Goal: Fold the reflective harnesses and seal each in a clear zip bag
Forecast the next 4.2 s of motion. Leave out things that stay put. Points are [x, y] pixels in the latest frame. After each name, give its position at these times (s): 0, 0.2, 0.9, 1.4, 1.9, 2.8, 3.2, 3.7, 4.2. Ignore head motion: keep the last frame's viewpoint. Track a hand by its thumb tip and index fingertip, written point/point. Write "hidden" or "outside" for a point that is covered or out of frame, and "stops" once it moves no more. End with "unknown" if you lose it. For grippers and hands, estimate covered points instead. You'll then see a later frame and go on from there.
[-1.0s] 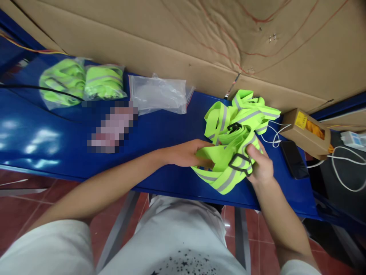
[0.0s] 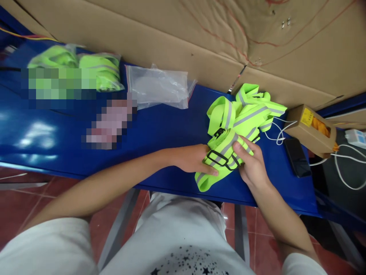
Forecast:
neon yellow reflective harness: [221, 159] [225, 152] [226, 151] [221, 152] [225, 149] [230, 150] [230, 152] [226, 145] [225, 148]
left hand: [220, 177]/[214, 174] [220, 175]/[216, 171] [225, 173]/[215, 169] [224, 171]/[204, 167] [222, 170]/[216, 166] [227, 162]/[212, 172] [227, 172]/[227, 150] [226, 161]/[222, 149] [229, 169]/[221, 153]
right hand: [232, 142]/[228, 135] [238, 135]/[229, 132] [251, 142]/[240, 133] [209, 165]/[221, 131] [214, 159]/[229, 133] [237, 143]/[228, 131] [237, 140]/[216, 143] [231, 143]/[228, 135] [224, 158]/[224, 136]

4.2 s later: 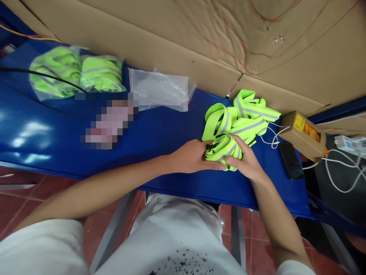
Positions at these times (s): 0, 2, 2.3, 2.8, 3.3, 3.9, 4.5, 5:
neon yellow reflective harness: [224, 150] [232, 146] [231, 146] [238, 141] [223, 149] [214, 154] [213, 159] [214, 162]
clear zip bag: hidden hidden [186, 161] [183, 144] [193, 142] [178, 146] [181, 160] [179, 162]
right hand: [222, 160]/[223, 138] [238, 142]/[230, 133] [236, 142]/[228, 134] [240, 139]/[235, 130] [218, 150]/[221, 136] [207, 162]/[214, 139] [205, 171]/[208, 145] [209, 164]/[209, 148]

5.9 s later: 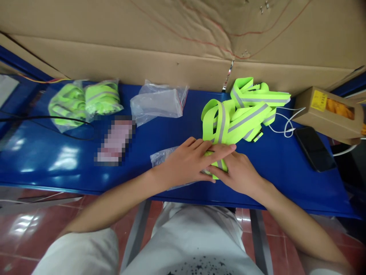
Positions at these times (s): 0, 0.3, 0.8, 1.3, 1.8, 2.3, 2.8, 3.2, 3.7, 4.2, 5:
neon yellow reflective harness: [217, 163] [214, 156] [208, 170] [206, 173] [204, 171] [202, 169] [188, 174] [188, 170] [189, 164] [195, 163] [200, 159]
clear zip bag: [176, 168] [180, 158] [179, 185] [180, 190] [179, 187] [187, 179] [184, 177] [186, 172] [191, 163] [198, 165] [200, 159]
left hand: [212, 178]/[232, 145] [207, 170]/[215, 127] [213, 181]/[223, 145] [217, 183]/[221, 140] [212, 184]/[223, 144] [218, 161]/[219, 138] [215, 152]/[213, 138] [212, 144]/[211, 130] [203, 141]/[205, 121] [205, 133]/[210, 135] [205, 133]/[208, 134]
right hand: [207, 166]/[208, 151] [208, 165]/[209, 146] [206, 176]/[205, 157] [213, 164]/[203, 157] [211, 170]/[207, 156] [218, 157]/[212, 147] [212, 167]/[204, 149] [213, 157]/[212, 147] [220, 146]/[217, 155] [224, 144]/[222, 147] [226, 138]/[227, 145]

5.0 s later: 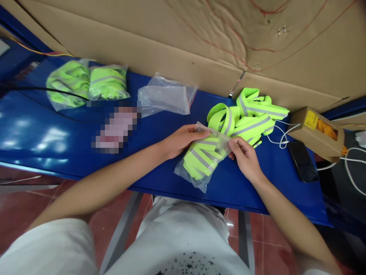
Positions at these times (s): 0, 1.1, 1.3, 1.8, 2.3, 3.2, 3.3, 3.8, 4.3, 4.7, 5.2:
neon yellow reflective harness: [202, 157] [203, 159] [203, 159] [202, 162] [202, 164] [200, 169] [201, 169] [200, 172] [200, 172] [199, 176] [198, 179]
clear zip bag: [203, 158] [204, 159] [203, 159] [203, 160] [203, 163] [203, 167] [203, 167] [203, 170] [202, 170] [203, 174] [202, 177]
left hand: [213, 133]/[214, 135] [214, 134]/[212, 135] [215, 135]/[212, 136] [215, 138]/[214, 138] [217, 142]/[216, 140] [218, 147]/[218, 145] [218, 147]/[218, 145] [219, 151]/[221, 150] [218, 146]/[216, 152] [219, 147]/[214, 158] [219, 153]/[213, 162]
right hand: [230, 141]/[229, 148] [230, 147]/[238, 158] [230, 148]/[238, 160] [229, 150]/[237, 162] [227, 153]/[236, 162] [224, 155]/[231, 163] [223, 155]/[230, 164] [222, 156]/[229, 162] [220, 156]/[224, 160] [221, 159]/[226, 164] [219, 162]/[230, 169]

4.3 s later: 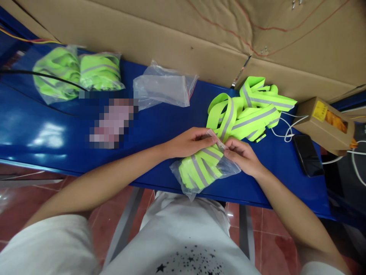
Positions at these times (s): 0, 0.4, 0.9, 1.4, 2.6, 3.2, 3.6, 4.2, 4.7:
neon yellow reflective harness: [201, 167] [201, 171] [199, 174] [199, 177] [202, 182] [207, 176] stops
clear zip bag: [204, 165] [205, 169] [204, 172] [204, 175] [207, 180] [211, 175] stops
left hand: [220, 140]/[218, 146] [221, 141]/[216, 152] [222, 147]/[215, 157] [224, 171]/[220, 156] [224, 179]/[216, 162] [220, 178]/[215, 161] [222, 177]/[216, 164] [222, 177]/[223, 161] [221, 175]/[222, 161]
right hand: [222, 151]/[226, 155] [223, 153]/[228, 158] [221, 156]/[232, 164] [220, 156]/[228, 163] [222, 151]/[228, 158] [228, 145]/[228, 147] [226, 146]/[227, 146] [224, 144]/[221, 151] [230, 143]/[227, 151]

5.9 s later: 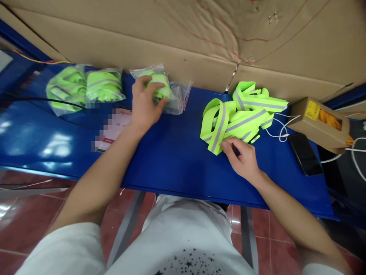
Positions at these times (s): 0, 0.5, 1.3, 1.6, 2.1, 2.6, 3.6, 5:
neon yellow reflective harness: [157, 85] [69, 57] [63, 75] stops
clear zip bag: [155, 83] [68, 52] [63, 75] stops
neon yellow reflective harness: [232, 125] [232, 125] [232, 125] [234, 127] [218, 131] [208, 160] [208, 157] [202, 159]
left hand: [178, 103]/[168, 88] [98, 54]/[87, 57] [199, 136]/[206, 128] [211, 152]/[209, 137] [204, 153]/[202, 143] [204, 126]/[184, 141] [215, 156]/[210, 144] [218, 160]/[217, 149]
right hand: [223, 145]/[222, 149] [223, 147]/[221, 151] [222, 146]/[220, 149] [233, 139]/[226, 134] [226, 144]/[227, 128] [215, 163]/[206, 161] [226, 143]/[228, 133] [232, 142]/[231, 132]

